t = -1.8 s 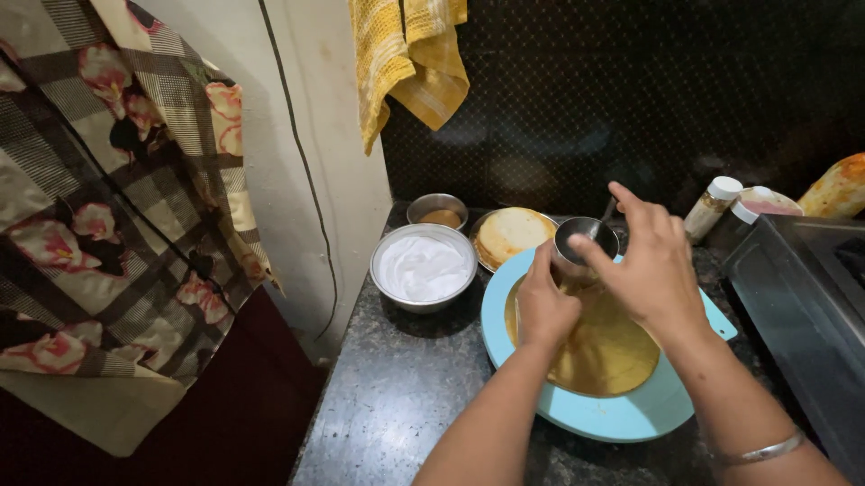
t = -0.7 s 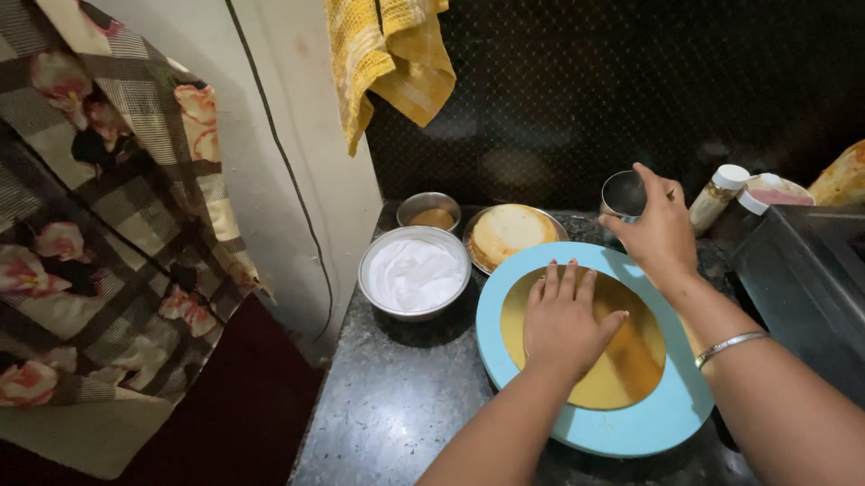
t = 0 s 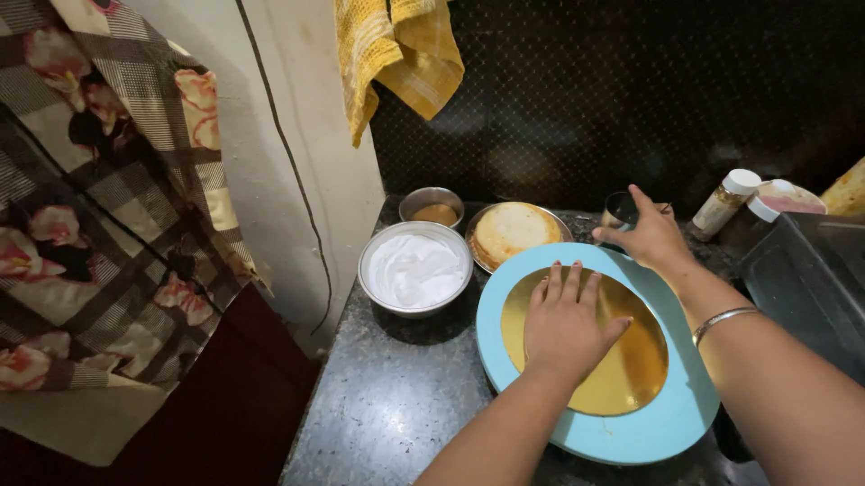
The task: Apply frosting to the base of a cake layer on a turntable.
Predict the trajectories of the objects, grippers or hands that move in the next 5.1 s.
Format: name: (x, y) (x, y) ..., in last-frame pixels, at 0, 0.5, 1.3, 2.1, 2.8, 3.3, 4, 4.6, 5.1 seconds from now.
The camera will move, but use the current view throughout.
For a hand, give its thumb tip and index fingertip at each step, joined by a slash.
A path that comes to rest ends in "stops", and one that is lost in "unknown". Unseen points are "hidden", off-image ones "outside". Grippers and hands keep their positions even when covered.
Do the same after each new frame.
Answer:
black-handled offset spatula: hidden hidden outside outside outside outside outside (782, 415) (706, 413)
left hand: (627, 321)/(592, 271) (621, 320)/(594, 273) (584, 309)/(586, 290) (639, 327)/(646, 293) (677, 341)/(667, 301) (678, 343)/(664, 304) (668, 331)/(660, 309) (625, 250)/(668, 277) (629, 264)/(626, 288)
right hand: (594, 237)/(637, 184) (592, 256)/(638, 200) (610, 318)/(629, 282) (647, 320)/(694, 290) (669, 320)/(708, 350) (672, 318)/(725, 348) (721, 323)/(726, 275) (647, 278)/(689, 240) (629, 301)/(645, 255)

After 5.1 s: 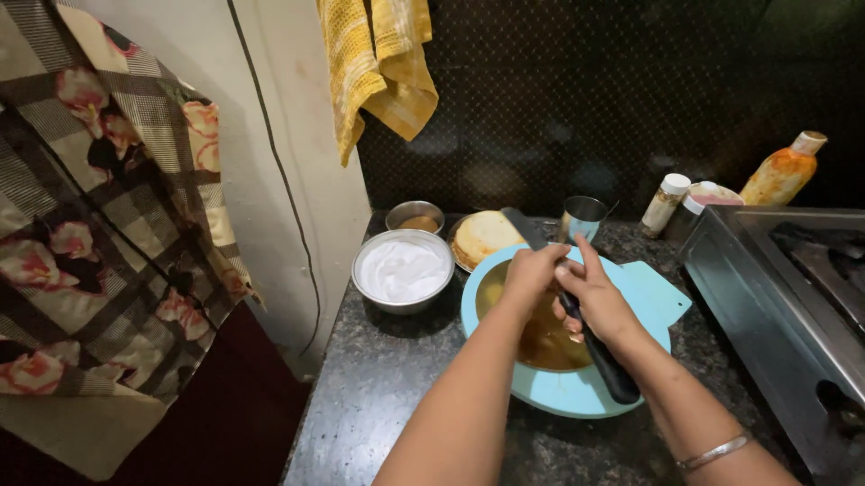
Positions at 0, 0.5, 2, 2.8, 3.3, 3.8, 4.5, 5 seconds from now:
black-handled offset spatula: (569, 302) (558, 310) (553, 286) (582, 308) stops
left hand: (564, 246)/(565, 268) (473, 233)/(491, 243) (481, 275)/(480, 271) (468, 262)/(473, 255) (463, 271)/(462, 268) (481, 281)/(478, 261) (526, 296)/(510, 278) (537, 292)/(519, 274)
right hand: (561, 273)/(575, 237) (539, 282)/(528, 277) (533, 286)/(546, 254) (483, 254)/(460, 259) (489, 274)/(467, 286) (505, 306)/(512, 268) (528, 294)/(534, 271) (538, 292)/(547, 269)

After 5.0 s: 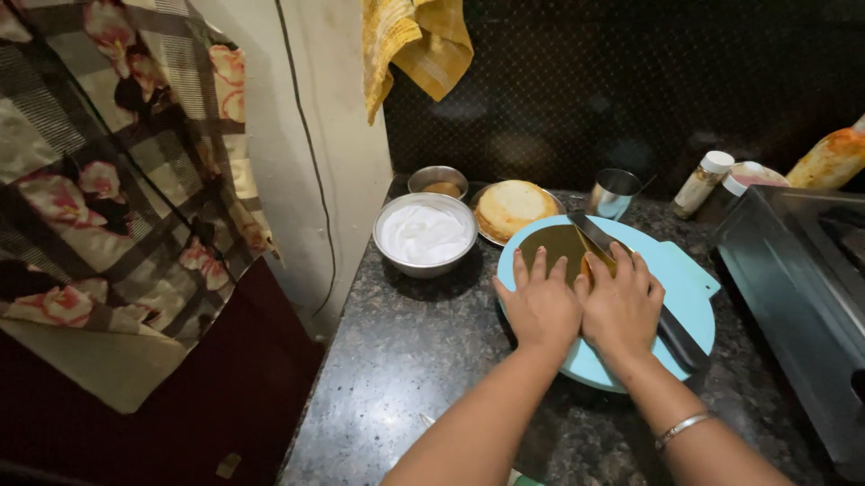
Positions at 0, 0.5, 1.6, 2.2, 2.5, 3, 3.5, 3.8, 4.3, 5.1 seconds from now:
black-handled offset spatula: (654, 305) (654, 305) (654, 305) (654, 305) (654, 305) (654, 305) (641, 280) (616, 263) (631, 289) (619, 276)
left hand: (581, 280)/(560, 258) (587, 282)/(569, 258) (583, 278)/(564, 255) (585, 276)/(567, 253) (585, 278)/(570, 255) (587, 281)/(565, 255) (569, 270)/(559, 253) (630, 249)/(643, 262) (560, 209)/(599, 221) (536, 256)/(514, 234)
right hand: (581, 280)/(592, 255) (587, 282)/(600, 259) (583, 280)/(608, 246) (585, 279)/(613, 245) (587, 280)/(612, 246) (587, 282)/(627, 247) (627, 291)/(650, 273) (609, 287)/(606, 275) (627, 271)/(625, 313) (589, 283)/(605, 302)

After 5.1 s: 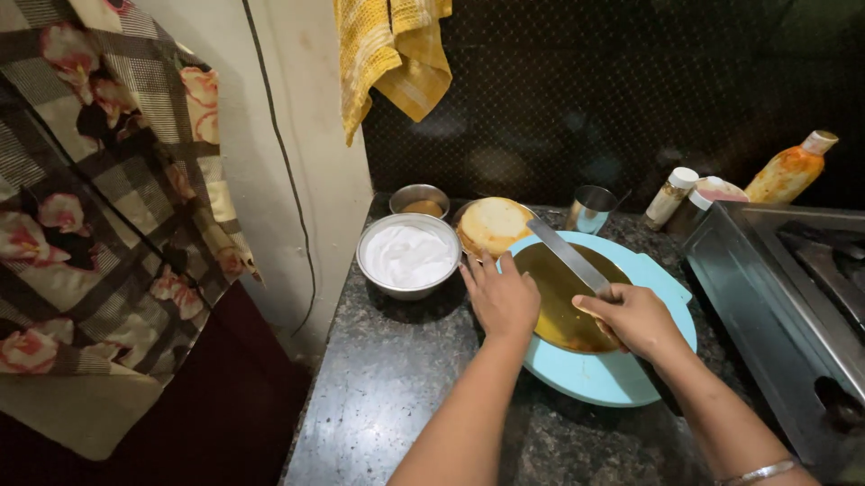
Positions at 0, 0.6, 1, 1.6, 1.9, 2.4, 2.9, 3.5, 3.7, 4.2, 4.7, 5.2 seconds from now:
black-handled offset spatula: (608, 297) (603, 299) (599, 300) (597, 302) (593, 300) (564, 283) (519, 278) (488, 260) (484, 262) (479, 261) (471, 258) (485, 267)
left hand: (525, 275)/(502, 253) (524, 280)/(497, 258) (525, 278)/(491, 256) (520, 280)/(494, 260) (531, 278)/(496, 254) (508, 269)/(489, 252) (427, 246)/(382, 227) (376, 241)/(375, 254) (373, 245)/(368, 264) (367, 225)/(390, 236) (358, 229)/(392, 233) (357, 227)/(389, 233)
right hand: (577, 300)/(593, 318) (572, 302)/(586, 315) (569, 304)/(584, 315) (567, 306)/(580, 316) (565, 305)/(580, 313) (555, 275)/(562, 294) (509, 274)/(517, 271) (478, 264)/(493, 254) (472, 265)/(482, 251) (462, 267)/(467, 258) (468, 260)/(465, 262) (473, 269)/(476, 268)

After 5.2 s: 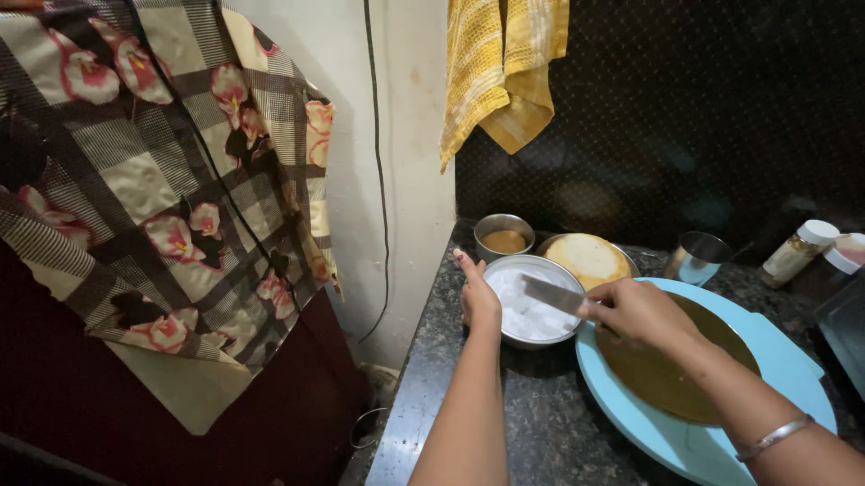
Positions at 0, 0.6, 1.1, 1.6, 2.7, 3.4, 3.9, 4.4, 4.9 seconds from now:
black-handled offset spatula: (603, 315) (600, 318) (624, 316) (616, 304) (609, 312) (599, 304) (610, 315) (648, 325) (709, 363)
left hand: (460, 253)/(484, 260) (461, 252)/(484, 259) (461, 253)/(484, 260) (463, 253)/(486, 260) (464, 252)/(486, 262) (467, 251)/(484, 262) (467, 254)/(484, 264) (470, 253)/(479, 270) (507, 254)/(500, 255)
right hand: (581, 313)/(582, 310) (581, 325)/(577, 317) (605, 313)/(617, 323) (598, 307)/(601, 297) (588, 309)/(592, 311) (576, 307)/(578, 301) (587, 311)/(586, 316) (626, 311)/(623, 318) (691, 348)/(683, 348)

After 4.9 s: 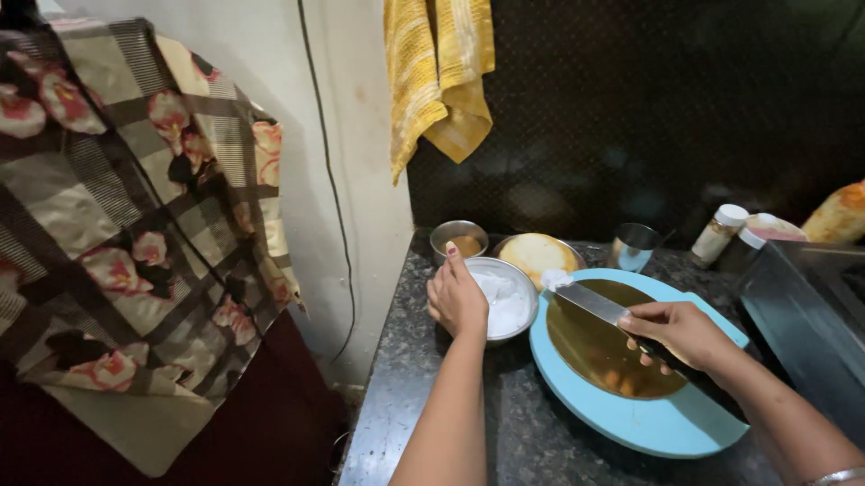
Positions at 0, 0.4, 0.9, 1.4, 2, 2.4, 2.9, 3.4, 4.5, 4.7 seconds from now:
black-handled offset spatula: (642, 333) (666, 344) (684, 354) (680, 349) (697, 363) (707, 379) (707, 385) (741, 392) (735, 373) (704, 380)
left hand: (454, 252)/(450, 256) (508, 250)/(501, 244) (551, 250)/(544, 245) (547, 250)/(538, 247) (631, 320)/(579, 278) (650, 422)/(592, 318) (644, 403)/(570, 308) (639, 403)/(566, 304) (635, 404)/(560, 297) (633, 402)/(561, 296)
right hand: (625, 321)/(620, 323) (650, 334)/(642, 340) (666, 338)/(660, 344) (663, 334)/(659, 339) (691, 348)/(675, 343) (702, 365)/(690, 374) (695, 388)/(686, 360) (714, 394)/(711, 366) (717, 381)/(706, 349) (690, 387)/(680, 355)

